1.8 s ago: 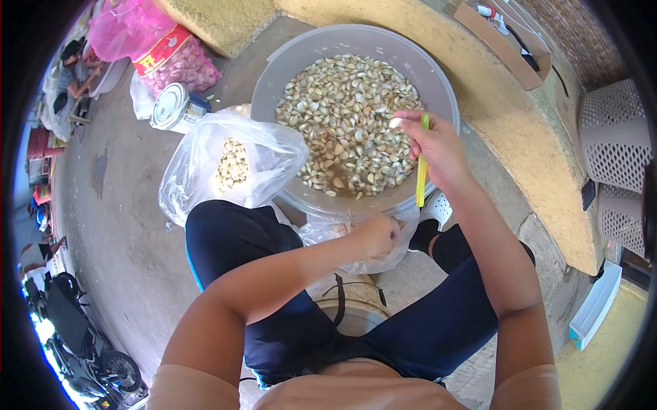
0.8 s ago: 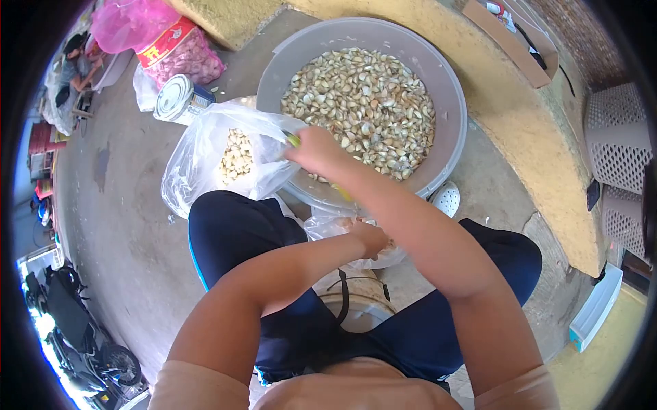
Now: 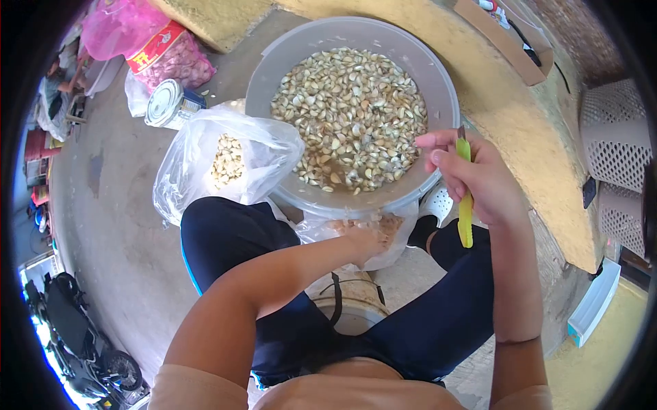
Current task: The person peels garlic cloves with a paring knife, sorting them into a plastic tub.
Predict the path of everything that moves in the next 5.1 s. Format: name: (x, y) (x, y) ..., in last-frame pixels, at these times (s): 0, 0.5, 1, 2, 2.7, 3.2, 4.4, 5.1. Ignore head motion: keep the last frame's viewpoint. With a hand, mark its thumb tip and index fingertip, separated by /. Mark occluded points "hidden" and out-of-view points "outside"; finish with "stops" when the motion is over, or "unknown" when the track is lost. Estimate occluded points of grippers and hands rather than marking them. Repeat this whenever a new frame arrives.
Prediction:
yellow-green paring knife: (464, 187) (448, 162) (438, 168) (415, 152) (419, 155) (432, 142) (380, 223) (426, 127)
large pale garlic clove: hidden hidden hidden hidden (355, 159) (380, 146) (391, 131) (387, 116)
tan garlic clove: hidden hidden hidden hidden hidden (377, 131) (368, 121) (359, 114)
left hand: (362, 258)/(372, 256) (368, 243)/(369, 237) (325, 168)/(322, 166) (345, 168)/(342, 162) (342, 147)/(349, 146) (374, 124)/(391, 120) (385, 134)/(376, 120) (384, 118)/(372, 113)
right hand: (437, 156)/(423, 144) (421, 139)/(430, 137) (417, 148)/(427, 144) (415, 158)/(420, 153) (407, 155)/(413, 144) (412, 129)/(415, 128) (397, 231)/(397, 224) (401, 124)/(405, 125)

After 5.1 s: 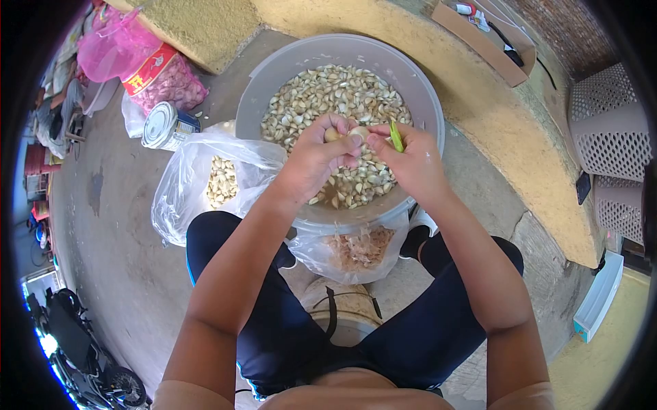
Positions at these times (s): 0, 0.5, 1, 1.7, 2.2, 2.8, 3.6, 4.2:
yellow-green paring knife: (397, 141) (395, 138) (401, 154) (400, 160) (403, 148) (382, 146) (399, 150) (392, 138)
left hand: (355, 136)/(344, 133) (358, 141)/(343, 137) (356, 140)/(347, 133) (367, 149)/(352, 144) (352, 128)/(357, 132) (354, 129)/(343, 137) (356, 132)/(353, 139) (360, 143)/(347, 143)
right hand: (372, 141)/(378, 141) (377, 134)/(381, 127) (370, 135)/(368, 131) (381, 130)/(377, 133) (377, 129)/(378, 127) (363, 151)/(374, 135) (371, 136)/(371, 136) (375, 134)/(379, 133)

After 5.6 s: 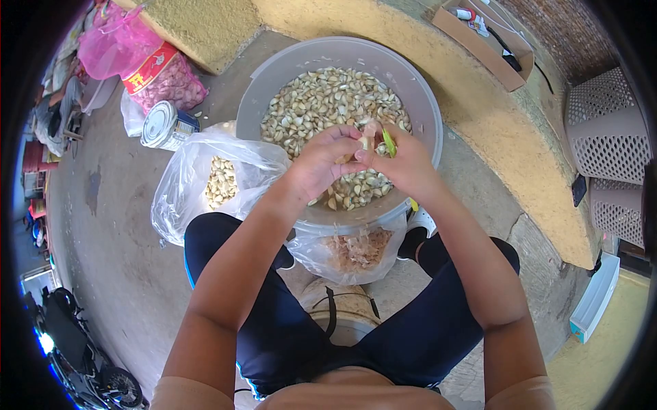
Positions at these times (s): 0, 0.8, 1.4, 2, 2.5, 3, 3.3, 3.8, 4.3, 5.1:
yellow-green paring knife: (394, 154) (414, 162) (376, 238) (383, 178) (379, 157) (383, 152) (379, 155) (374, 158) (375, 157) (385, 154)
large pale garlic clove: (366, 142) (350, 141) hidden hidden hidden hidden hidden hidden hidden hidden
tan garlic clove: hidden (340, 156) (311, 149) (284, 143) (349, 154) (350, 151) (352, 147) (357, 155) (350, 144) (354, 150)
left hand: (358, 141)/(360, 135) (348, 132)/(355, 138) (237, 159)/(230, 159) (285, 131)/(294, 124) (347, 143)/(345, 137) (348, 139)/(347, 134) (350, 139)/(353, 133) (352, 146)/(365, 138) (348, 138)/(358, 128) (349, 145)/(364, 132)
right hand: (364, 146)/(371, 134) (385, 141)/(387, 147) (387, 245)/(390, 239) (369, 188)/(373, 186) (354, 166)/(361, 152) (362, 158)/(361, 148) (363, 158)/(368, 146) (363, 161)/(368, 147) (359, 162)/(366, 147) (364, 157)/(368, 151)

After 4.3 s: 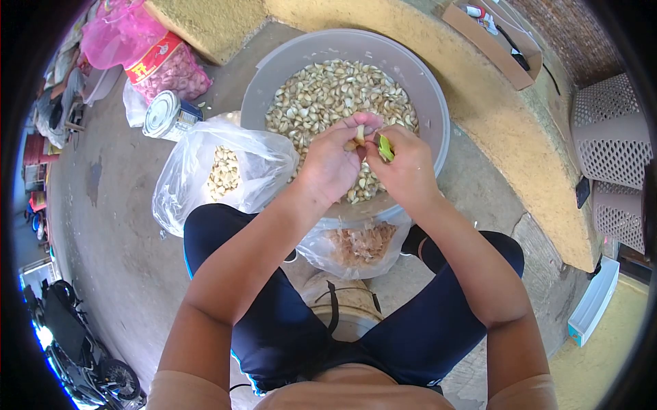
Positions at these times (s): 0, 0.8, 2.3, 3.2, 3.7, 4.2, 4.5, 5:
yellow-green paring knife: (386, 149) (396, 145) (414, 160) (409, 166) (412, 160) (415, 157) (418, 155) (417, 147)
tan garlic clove: (360, 134) (365, 140) (365, 125) (374, 130) (381, 133) (383, 137) (384, 128) (383, 140)
left hand: (359, 128)/(369, 119) (359, 135)/(375, 122) (360, 120)/(365, 119) (372, 130)/(368, 124) (373, 128)/(380, 127) (373, 131)/(388, 130) (372, 127)/(385, 132) (379, 134)/(389, 138)
right hand: (369, 154)/(376, 138) (374, 148)/(378, 142) (389, 144)/(389, 145) (381, 138)/(380, 148) (392, 135)/(393, 147) (394, 135)/(393, 140) (396, 134)/(395, 139) (396, 139)/(399, 148)

